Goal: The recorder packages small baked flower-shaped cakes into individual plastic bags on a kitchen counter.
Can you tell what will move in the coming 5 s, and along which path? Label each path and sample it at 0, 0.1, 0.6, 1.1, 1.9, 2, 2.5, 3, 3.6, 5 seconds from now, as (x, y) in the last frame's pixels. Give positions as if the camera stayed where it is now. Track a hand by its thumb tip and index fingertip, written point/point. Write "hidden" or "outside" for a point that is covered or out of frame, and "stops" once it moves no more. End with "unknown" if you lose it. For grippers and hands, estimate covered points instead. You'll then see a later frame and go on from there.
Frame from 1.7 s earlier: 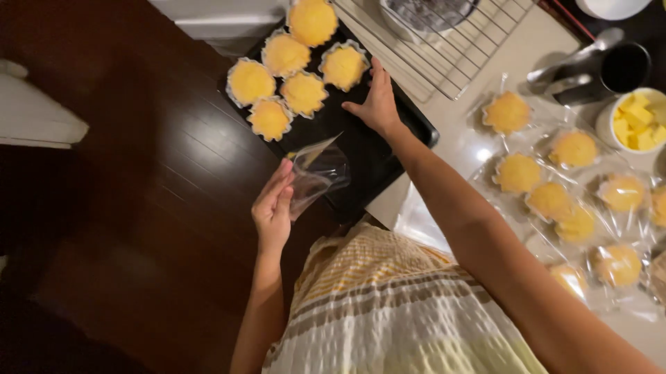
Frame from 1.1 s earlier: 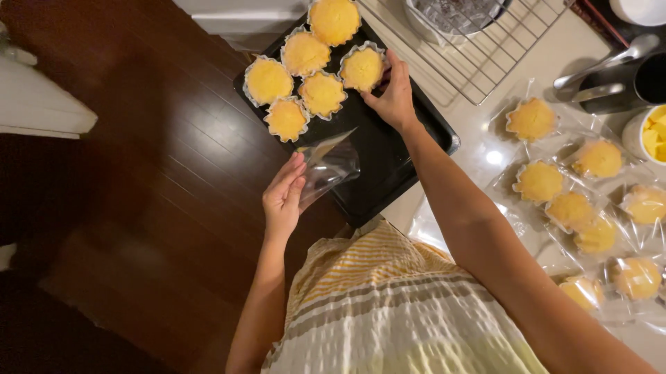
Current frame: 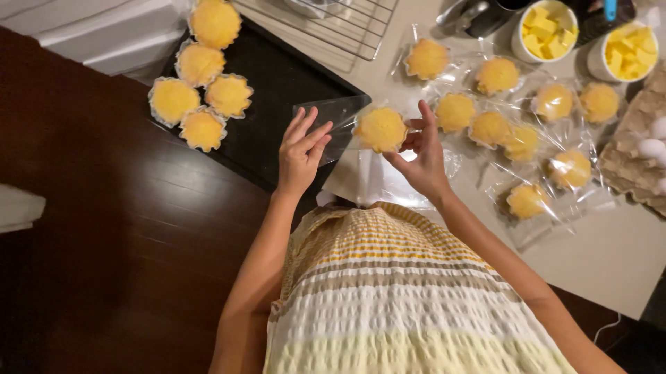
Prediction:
yellow flower-shaped cake: (381, 130) (390, 137) (408, 153) (417, 156) (408, 98) stops
clear plastic bag: (333, 125) (342, 129) (395, 150) (414, 157) (405, 102) stops
clear plastic bag: hidden hidden hidden hidden hidden hidden (401, 169) (400, 166) (432, 168) (415, 108)
stack of clear plastic bags: (390, 179) (390, 179) (390, 179) (390, 179) (390, 179) (390, 179) (400, 171) (395, 169) (397, 166) (383, 176)
left hand: (328, 137)/(329, 123) (339, 138)/(342, 123) (380, 152)/(379, 119) (383, 139)/(415, 142) (393, 178)/(394, 151) (392, 190)/(393, 163) (390, 179)/(387, 175) (389, 182)/(386, 177) (389, 183)/(387, 168) (355, 169)/(367, 97)
right hand: (385, 153)/(424, 101) (395, 160)/(428, 103) (419, 174)/(457, 109) (430, 177)/(473, 105) (469, 107)/(485, 88) (460, 151)/(458, 148) (429, 180)/(435, 175) (415, 170)/(433, 171) (469, 162)/(471, 161) (433, 136)/(434, 132)

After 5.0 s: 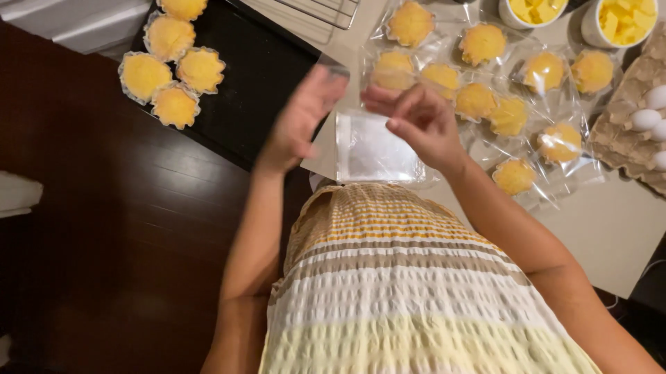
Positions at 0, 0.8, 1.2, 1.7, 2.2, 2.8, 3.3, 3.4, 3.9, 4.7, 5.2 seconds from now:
yellow flower-shaped cake: (200, 70) (200, 70) (200, 89) (245, 87) (342, 108) (380, 136) (395, 142) (388, 147) (412, 154) (414, 163) (424, 180)
clear plastic bag: (377, 85) (238, 155) (207, 196) (225, 162) (304, 124) (368, 140) (376, 146) (377, 147) (406, 156) (411, 167) (425, 183)
left hand: (316, 153)/(329, 77) (206, 174)/(203, 163) (167, 216)/(158, 204) (185, 180)/(182, 168) (280, 125)/(281, 112) (342, 130)/(347, 120) (340, 118)/(350, 113) (352, 129)/(367, 120) (365, 134)/(392, 129) (380, 145)/(422, 138) (408, 149)/(449, 155)
right hand: (398, 114)/(400, 111) (285, 127)/(277, 114) (221, 112)/(200, 57) (258, 107)/(258, 55) (353, 137)/(378, 81) (394, 159)/(417, 91) (407, 168)/(440, 92) (406, 172)/(435, 95) (430, 181)/(466, 103) (453, 167)/(507, 129) (476, 181)/(470, 180)

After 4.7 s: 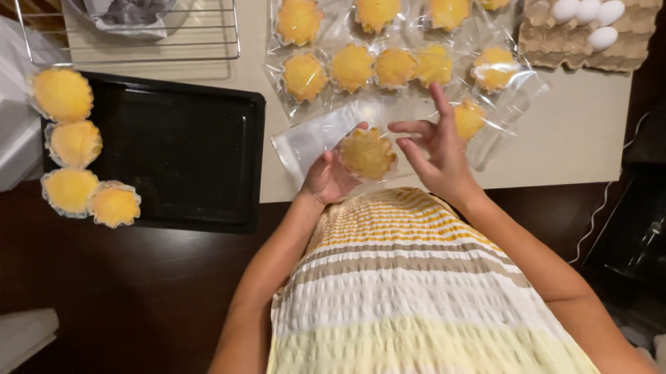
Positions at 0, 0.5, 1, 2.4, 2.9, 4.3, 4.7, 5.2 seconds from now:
yellow flower-shaped cake: (367, 153) (397, 161) (447, 9) (389, 51) stops
clear plastic bag: (369, 154) (405, 160) (447, 13) (393, 49) stops
clear plastic bag: hidden hidden hidden (316, 148) (313, 147) (238, 122) (240, 136) (305, 149)
stack of clear plastic bags: (317, 143) (317, 143) (317, 143) (306, 157) (302, 157) (297, 173) stops
left hand: (324, 154)/(365, 125) (353, 144)/(398, 129) (334, 165)/(336, 158) (301, 171)/(295, 170) (301, 170)/(295, 170) (254, 119)/(262, 115) (281, 131)/(278, 125) (302, 195)/(276, 150)
right hand: (402, 143)/(435, 87) (432, 143)/(427, 144) outside (350, 131)/(352, 132) (344, 132)/(342, 141) (327, 137)/(321, 126) (312, 137)/(297, 107) (316, 152)/(315, 150)

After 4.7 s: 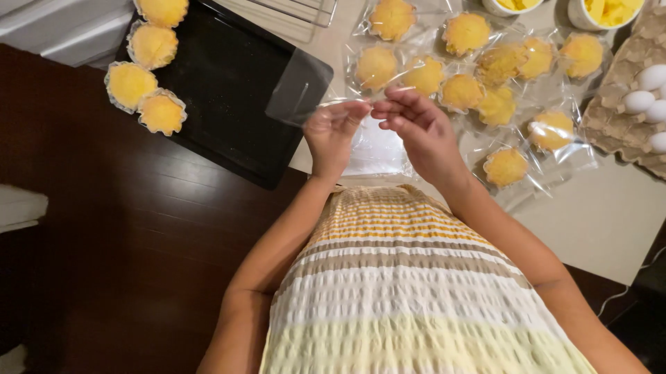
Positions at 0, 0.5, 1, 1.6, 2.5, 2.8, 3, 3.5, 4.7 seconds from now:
yellow flower-shaped cake: (161, 112) (161, 112) (161, 112) (161, 112) (175, 138) (196, 135) (234, 122) (310, 113) (386, 140)
clear plastic bag: (325, 96) (375, 134) (336, 124) (295, 128) (172, 213) (166, 193) (166, 165) (259, 93) (377, 138)
left hand: (361, 108)/(359, 102) (349, 176)/(347, 124) (343, 153)/(348, 119) (312, 152)/(308, 147) (155, 237)/(156, 228) (150, 217)/(149, 209) (155, 183)/(155, 179) (261, 112)/(259, 110) (351, 117)/(378, 120)
right hand: (393, 123)/(391, 91) (391, 138)/(390, 137) (364, 175)/(356, 156) (342, 190)/(338, 174) (211, 149)/(171, 104) (226, 141)/(194, 97) (261, 139)/(251, 79) (325, 137)/(357, 74) (407, 163)/(449, 91)

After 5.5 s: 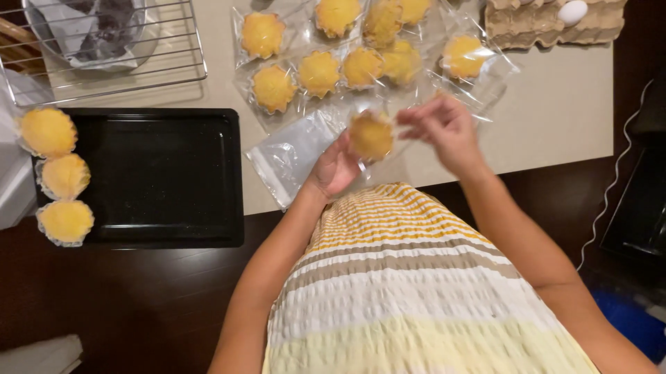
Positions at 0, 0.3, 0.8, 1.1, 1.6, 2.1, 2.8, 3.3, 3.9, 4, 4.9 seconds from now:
yellow flower-shaped cake: (370, 136) (489, 22) (444, 30) stops
clear plastic bag: (375, 135) (489, 30) (467, 26) (449, 28) stops
clear plastic bag: hidden hidden hidden hidden (292, 153) (311, 143) (225, 132) (207, 149) (285, 167) (303, 172) (176, 261)
stack of clear plastic bags: (297, 156) (297, 156) (293, 153) (286, 154) (282, 162) stops
left hand: (343, 135)/(367, 114) (327, 161)/(341, 144) (311, 184)/(298, 163) (304, 174)/(300, 172) (301, 180)/(298, 178) (313, 181)/(283, 149) (241, 139)/(247, 132) (219, 161)/(226, 156) (194, 194)/(154, 167) (162, 199)/(119, 174) (161, 292)/(156, 282)
right hand: (422, 114)/(423, 116) (550, 14)/(559, 11) (504, 1)/outside (389, 101)/(380, 92) (316, 152)/(321, 132) (346, 124)/(337, 124) (303, 113)/(301, 94) (272, 125)/(287, 105) (288, 186)/(301, 175) (295, 203)/(299, 190) (156, 168)/(119, 160)

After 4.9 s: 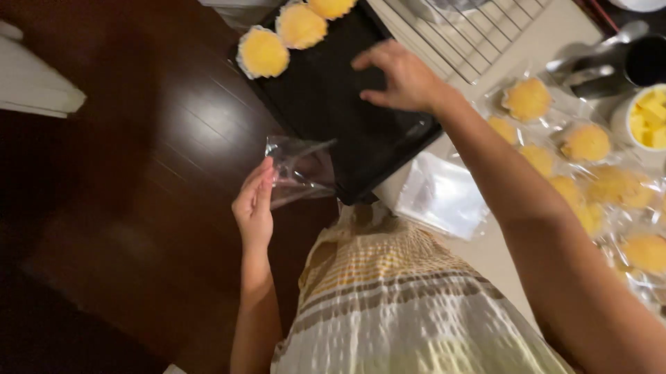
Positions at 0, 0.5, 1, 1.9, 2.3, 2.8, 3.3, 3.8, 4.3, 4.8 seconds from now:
yellow flower-shaped cake: (301, 25) (288, 35) (305, 78) (447, 143) (490, 181) (536, 234) (582, 263) (578, 278) (538, 258) (490, 215)
clear plastic bag: (301, 170) (272, 185) (282, 173) (393, 126) (453, 173) (487, 215) (524, 242) (519, 253) (503, 246) (474, 213)
left hand: (267, 180)/(271, 168) (241, 200)/(243, 188) (251, 187)/(253, 175) (380, 131)/(384, 121) (447, 161)/(458, 151) (472, 179)/(490, 188) (487, 213)/(515, 206) (473, 204)/(513, 215) (466, 197)/(516, 219) (453, 179)/(483, 184)
right hand: (366, 96)/(357, 65) (306, 62)/outside (331, 99)/(284, 40) (427, 170)/(485, 109) (458, 198)/(533, 145) (493, 249)/(578, 193) (517, 281)/(645, 234) (531, 314)/(641, 243) (544, 286)/(597, 237) (513, 212)/(501, 201)

